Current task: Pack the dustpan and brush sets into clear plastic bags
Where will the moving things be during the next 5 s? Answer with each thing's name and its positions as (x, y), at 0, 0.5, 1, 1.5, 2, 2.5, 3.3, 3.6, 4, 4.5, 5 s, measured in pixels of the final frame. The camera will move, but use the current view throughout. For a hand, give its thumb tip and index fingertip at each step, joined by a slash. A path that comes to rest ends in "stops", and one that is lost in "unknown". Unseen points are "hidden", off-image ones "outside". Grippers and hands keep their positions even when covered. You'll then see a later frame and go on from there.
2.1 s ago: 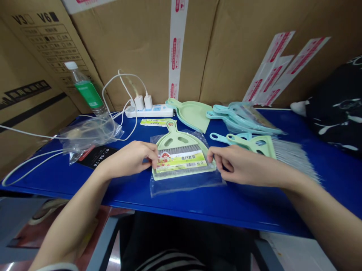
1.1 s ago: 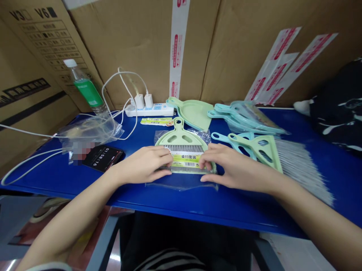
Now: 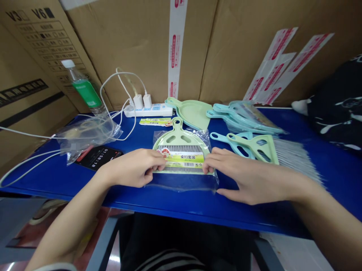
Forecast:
left hand: (148, 170)/(156, 177) (149, 183)/(168, 171) (165, 164)/(162, 170) (162, 158)/(160, 164) (157, 157)/(162, 163) (155, 158)/(175, 163) (156, 158)/(173, 162) (151, 155)/(167, 161) (145, 154)/(156, 162) (156, 155)/(155, 156) (151, 158)/(157, 153)
right hand: (216, 188)/(207, 182) (204, 170)/(210, 178) (202, 160)/(212, 169) (201, 162)/(210, 168) (209, 164)/(204, 158) (213, 157)/(206, 153) (197, 164)/(194, 169) (204, 165)/(202, 169) (207, 158)/(215, 169) (210, 160)/(215, 162) (210, 160)/(216, 160)

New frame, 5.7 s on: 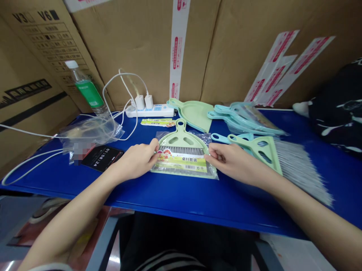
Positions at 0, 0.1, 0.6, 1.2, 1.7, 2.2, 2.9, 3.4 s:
left hand: (156, 154)/(154, 154) (156, 153)/(155, 153) (154, 156)/(155, 154) (168, 163)/(174, 162) (159, 163)/(173, 167) (142, 159)/(157, 167) (153, 159)/(154, 159) (159, 164)/(153, 167)
right hand: (205, 155)/(219, 160) (204, 156)/(218, 158) (209, 157)/(215, 156) (193, 162)/(187, 162) (194, 167)/(190, 167) (207, 167)/(205, 170) (209, 162)/(212, 161) (205, 141)/(211, 132)

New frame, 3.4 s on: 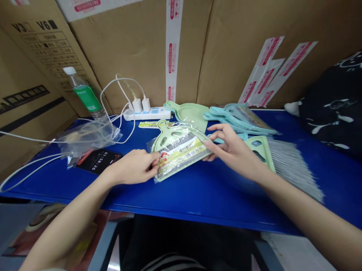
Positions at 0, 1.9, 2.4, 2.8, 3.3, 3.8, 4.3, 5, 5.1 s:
bagged green dustpan and brush set: (177, 148) (253, 116) (250, 115) (243, 113) (240, 111) (247, 114) stops
left hand: (157, 166)/(151, 169) (168, 166)/(158, 171) (168, 166)/(158, 170) (165, 158)/(155, 163) (161, 155)/(153, 161) (164, 156)/(163, 157) (191, 129)/(194, 129) (190, 125)/(191, 129) (187, 129)/(187, 132)
right hand: (200, 143)/(206, 133) (243, 110)/(239, 109) (229, 118)/(229, 109) (232, 115)/(234, 106) (228, 119)/(229, 106) (228, 142)/(226, 139) (234, 143)/(231, 144) (231, 140)/(225, 138) (228, 139)/(223, 138)

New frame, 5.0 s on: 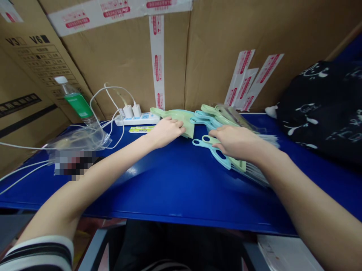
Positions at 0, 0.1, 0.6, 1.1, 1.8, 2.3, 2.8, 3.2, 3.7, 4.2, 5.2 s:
green dustpan: (179, 120) (175, 124) (162, 152) (172, 171) (182, 180) (183, 180) (183, 180) (183, 180) (178, 184) (172, 182) (170, 176)
green brush with gray bristles: (242, 158) (240, 157) (232, 157) (210, 167) (181, 181) (181, 180) (179, 179) (180, 179) (175, 182) (166, 180) (165, 174)
yellow and white label card: (143, 129) (143, 129) (143, 129) (143, 129) (143, 129) (143, 129) (143, 129) (143, 129) (143, 129) (142, 131) (163, 148)
left hand: (176, 130)/(177, 133) (172, 134)/(173, 137) (167, 175)/(169, 175) (153, 156)/(153, 158) (154, 143)/(158, 157) (161, 160)/(155, 169) (164, 165)/(159, 171) (163, 170)/(159, 171) (159, 174)/(155, 171) (152, 174)/(147, 171) (150, 169)/(145, 168)
right hand: (214, 143)/(210, 142) (211, 143)/(208, 142) (202, 143)/(202, 144) (183, 152)/(180, 150) (156, 168)/(155, 166) (166, 181)/(158, 153) (160, 182)/(152, 154) (160, 183)/(153, 154) (161, 188)/(152, 159) (169, 137)/(158, 134) (180, 153)/(189, 160)

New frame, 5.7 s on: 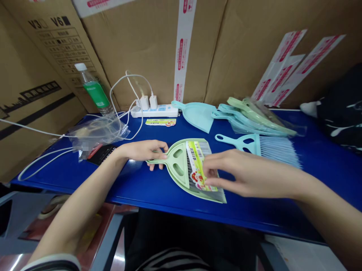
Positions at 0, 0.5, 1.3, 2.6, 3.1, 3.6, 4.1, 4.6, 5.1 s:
green dustpan: (192, 167) (192, 167) (192, 167) (192, 167) (192, 167) (194, 167) (211, 159) (223, 147) (224, 152)
green brush with gray bristles: (188, 165) (187, 164) (187, 165) (187, 165) (187, 165) (189, 164) (206, 155) (218, 143) (219, 150)
yellow and white label card: (200, 166) (200, 166) (199, 166) (201, 169) (202, 169) (205, 169) (226, 161) (239, 149) (240, 155)
clear plastic bag: (99, 132) (99, 132) (99, 132) (91, 134) (94, 135) (95, 136) (112, 142) (156, 149) (159, 157)
left hand: (174, 160)/(164, 158) (174, 159)/(165, 159) (173, 160)/(164, 159) (118, 119)/(117, 120) (130, 131)/(127, 127) (124, 126)/(125, 122) (150, 140)/(154, 137) (183, 181)/(190, 181) (163, 161)/(182, 162)
right hand: (204, 176)/(209, 182) (192, 189)/(184, 147) (190, 192)/(188, 147) (198, 149)/(194, 132) (198, 139)/(191, 143) (205, 138)/(201, 145) (220, 127)/(219, 135) (236, 118)/(235, 124) (231, 124)/(231, 132)

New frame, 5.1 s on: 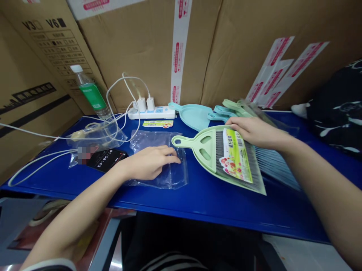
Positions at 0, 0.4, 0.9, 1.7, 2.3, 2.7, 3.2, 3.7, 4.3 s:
green dustpan: (221, 154) (221, 157) (223, 158) (219, 163) (200, 167) (196, 166) (193, 168) (192, 169) (189, 164)
green brush with gray bristles: (215, 151) (216, 156) (217, 157) (212, 160) (194, 164) (190, 163) (188, 164) (187, 164) (184, 161)
yellow and white label card: (236, 156) (234, 160) (236, 161) (232, 164) (208, 168) (206, 168) (203, 171) (201, 172) (199, 167)
clear plastic bag: (157, 159) (156, 159) (157, 159) (167, 160) (167, 166) (163, 167) (163, 164) (164, 165) (168, 163)
left hand: (161, 163)/(180, 164) (158, 166)/(165, 170) (164, 161)/(166, 166) (171, 154)/(175, 159) (177, 161)/(182, 167) (149, 139)/(152, 143) (149, 143)/(147, 153) (154, 147)/(152, 152) (149, 145)/(154, 142)
right hand: (227, 125)/(227, 133) (223, 130)/(225, 138) (223, 132)/(226, 139) (220, 134)/(224, 141) (208, 137)/(208, 144) (206, 137)/(207, 143) (206, 139)/(204, 146) (203, 141)/(202, 144) (200, 136)/(196, 141)

